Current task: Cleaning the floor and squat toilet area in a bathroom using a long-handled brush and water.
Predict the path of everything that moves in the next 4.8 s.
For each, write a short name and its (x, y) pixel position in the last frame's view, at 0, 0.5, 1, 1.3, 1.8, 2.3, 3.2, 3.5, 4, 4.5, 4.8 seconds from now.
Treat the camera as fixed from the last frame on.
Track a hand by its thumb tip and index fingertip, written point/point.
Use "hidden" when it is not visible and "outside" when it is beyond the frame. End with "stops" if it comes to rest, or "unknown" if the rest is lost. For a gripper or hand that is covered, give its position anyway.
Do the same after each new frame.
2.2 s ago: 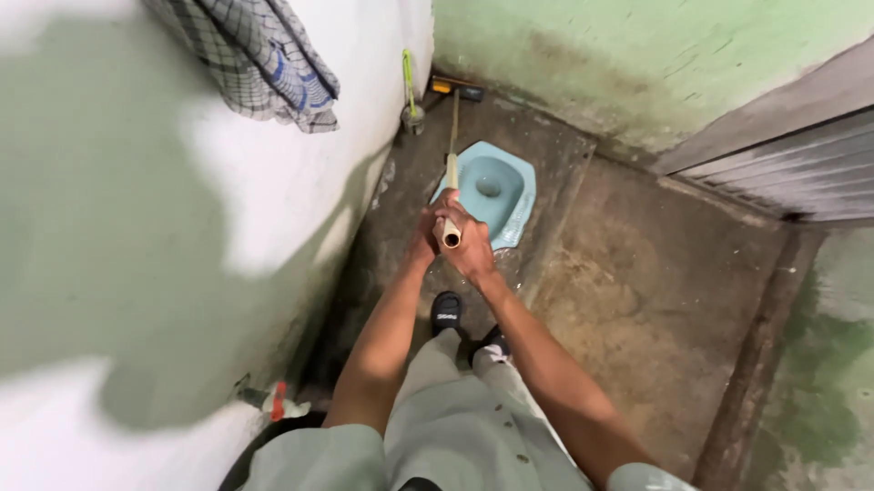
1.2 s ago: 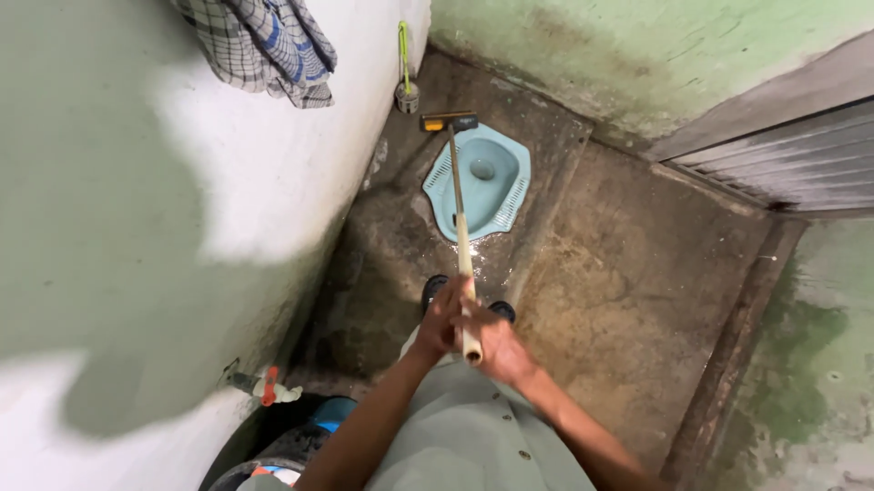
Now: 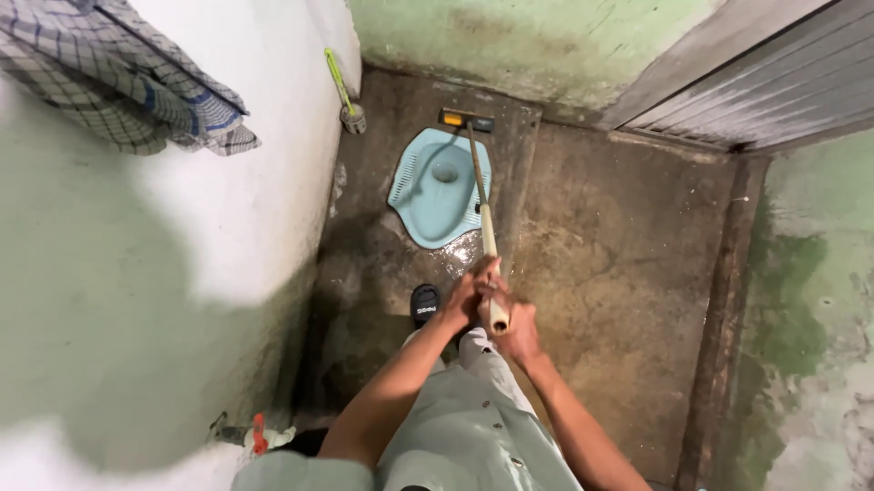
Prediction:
long-handled floor brush: (485, 211) (508, 230) (526, 244) (535, 202) (527, 246) (526, 253) (427, 212) (415, 260) (433, 282) (459, 261) (489, 254)
left hand: (493, 283)/(497, 257) (510, 303)/(522, 282) (536, 297)/(536, 303) (541, 257)/(545, 252) (522, 323)/(531, 302) (524, 318)/(532, 303) (449, 272)/(439, 254) (472, 321)/(457, 302) (495, 317)/(472, 296) (525, 282)/(515, 267) (558, 255)/(545, 245)
right hand: (486, 305)/(481, 288) (502, 332)/(503, 308) (526, 354)/(526, 329) (529, 286)/(531, 266) (517, 355)/(514, 330) (519, 358)/(518, 338) (439, 315)/(426, 301) (486, 364)/(456, 350) (511, 352)/(492, 344) (559, 319)/(540, 314) (610, 289)/(594, 289)

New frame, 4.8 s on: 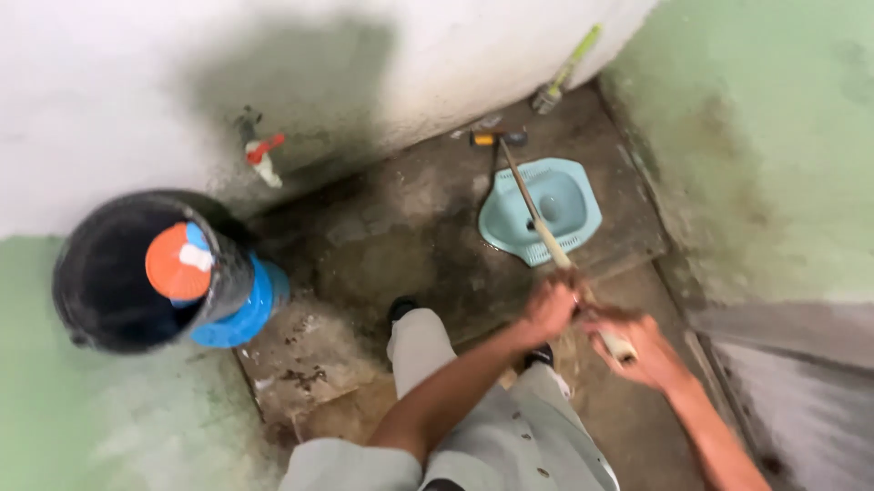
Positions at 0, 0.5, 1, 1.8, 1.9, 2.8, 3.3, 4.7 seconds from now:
long-handled floor brush: (541, 228) (609, 254) (680, 291) (728, 343) (709, 325) (661, 255) (646, 262) (639, 270)
left hand: (574, 300)/(574, 284) (640, 322)/(646, 295) (669, 361)/(656, 339) (858, 481)/(831, 433) (808, 437)/(787, 403) (727, 318)/(696, 301) (720, 338)/(693, 319) (763, 345)/(754, 336)
right hand: (595, 341)/(586, 326) (680, 365)/(674, 357) (711, 365)/(709, 354) (747, 423)/(727, 396) (752, 417)/(709, 370) (681, 319)/(673, 306) (685, 371)/(674, 360) (632, 298)/(624, 291)

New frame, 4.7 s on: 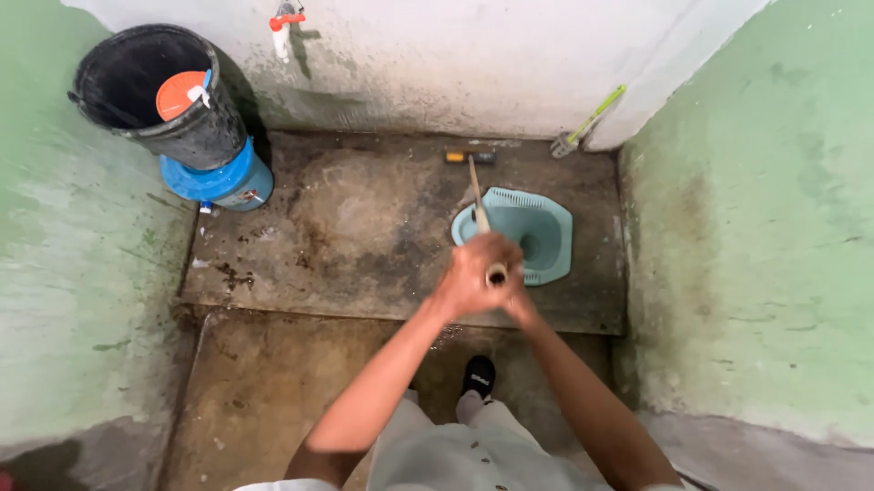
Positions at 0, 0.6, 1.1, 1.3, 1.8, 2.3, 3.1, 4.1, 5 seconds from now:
long-handled floor brush: (481, 213) (466, 207) (467, 203) (455, 241) (449, 204) (438, 210) (430, 181) (379, 234) (333, 205)
left hand: (516, 274)/(511, 260) (507, 283)/(503, 233) (498, 272)/(498, 242) (490, 324)/(484, 289) (468, 271)/(452, 278) (449, 270)/(436, 286) (441, 215)/(428, 235) (394, 284)/(387, 305) (340, 256)/(337, 279)
right hand: (486, 271)/(483, 264) (494, 267)/(478, 252) (487, 247)/(477, 239) (470, 303)/(465, 294) (434, 270)/(432, 253) (419, 267)/(423, 260) (420, 220)/(417, 203) (386, 296)/(378, 275) (346, 278)/(336, 248)

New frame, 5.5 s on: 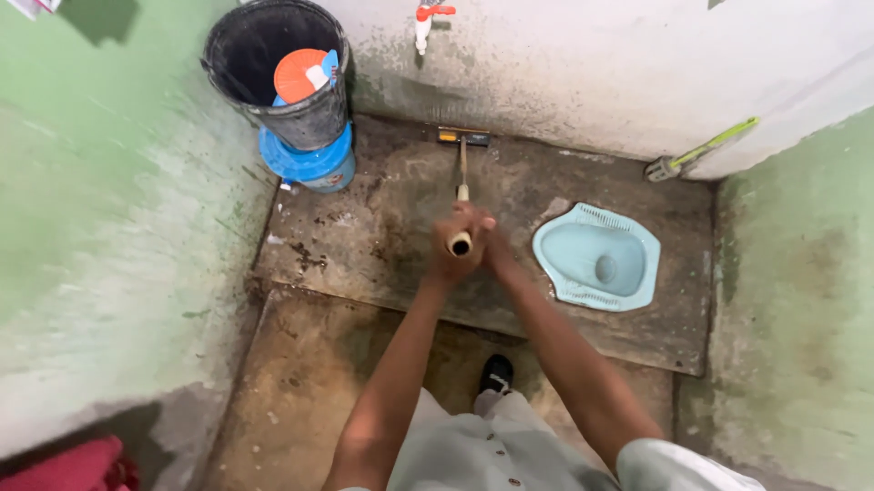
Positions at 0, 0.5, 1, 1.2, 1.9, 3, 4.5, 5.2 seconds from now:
long-handled floor brush: (463, 188) (422, 174) (381, 194) (386, 188) (361, 177) (345, 142) (470, 246) (524, 277)
left hand: (489, 224)/(469, 236) (434, 232)/(430, 243) (391, 254)/(387, 267) (393, 250)/(387, 261) (360, 222)/(360, 230) (349, 173)/(339, 196) (490, 307)/(469, 321) (546, 337)/(528, 346)
right hand: (458, 229)/(457, 207) (440, 230)/(427, 214) (401, 257)/(388, 240) (409, 242)/(397, 227) (374, 233)/(366, 214) (351, 193)/(349, 170) (471, 305)/(467, 284) (519, 325)/(511, 304)

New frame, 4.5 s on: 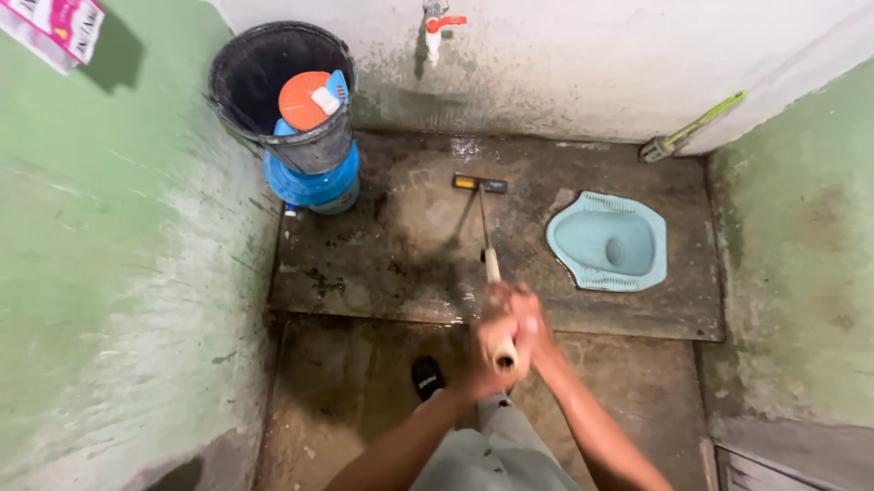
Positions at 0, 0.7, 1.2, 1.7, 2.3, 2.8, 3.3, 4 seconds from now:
long-handled floor brush: (490, 256) (551, 279) (563, 231) (592, 234) (599, 250) (525, 341) (418, 274) (329, 262)
left hand: (529, 315)/(510, 332) (590, 335)/(573, 346) (607, 265)/(601, 269) (628, 267)/(619, 276) (652, 302)/(639, 314) (562, 427)/(555, 445) (429, 298)/(425, 306) (336, 313)/(338, 316)
right hand: (496, 313)/(488, 293) (551, 325)/(538, 306) (549, 259)/(549, 256) (580, 257)/(572, 246) (600, 287)/(589, 273) (520, 396)/(507, 373) (423, 308)/(420, 299) (343, 298)/(345, 289)

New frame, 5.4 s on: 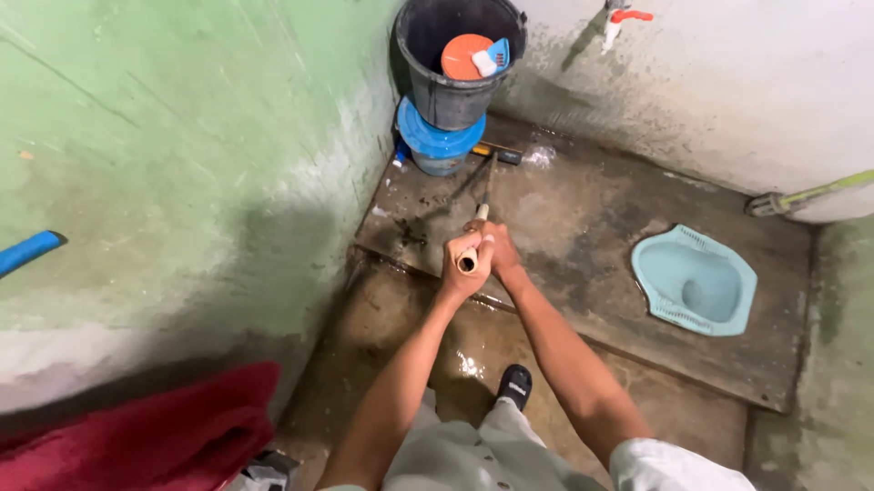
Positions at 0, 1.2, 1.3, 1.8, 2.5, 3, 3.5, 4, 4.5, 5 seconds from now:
long-handled floor brush: (483, 207) (492, 198) (494, 210) (549, 222) (628, 279) (649, 330) (660, 301) (651, 346) (638, 396) (678, 413)
left hand: (492, 241)/(480, 257) (518, 237)/(513, 242) (529, 252)/(531, 254) (580, 262)/(565, 270) (655, 332)/(648, 336) (682, 410)/(666, 413) (690, 357)/(675, 361) (686, 424)/(675, 429) (696, 465)/(684, 467) outside
right hand: (466, 244)/(465, 231) (500, 231)/(492, 222) (502, 251)/(496, 240) (543, 256)/(541, 243) (606, 306)/(602, 293) (617, 372)/(613, 361) (628, 322)/(622, 314) (638, 364)/(620, 365) (623, 436)/(613, 426) (667, 447)/(655, 445)

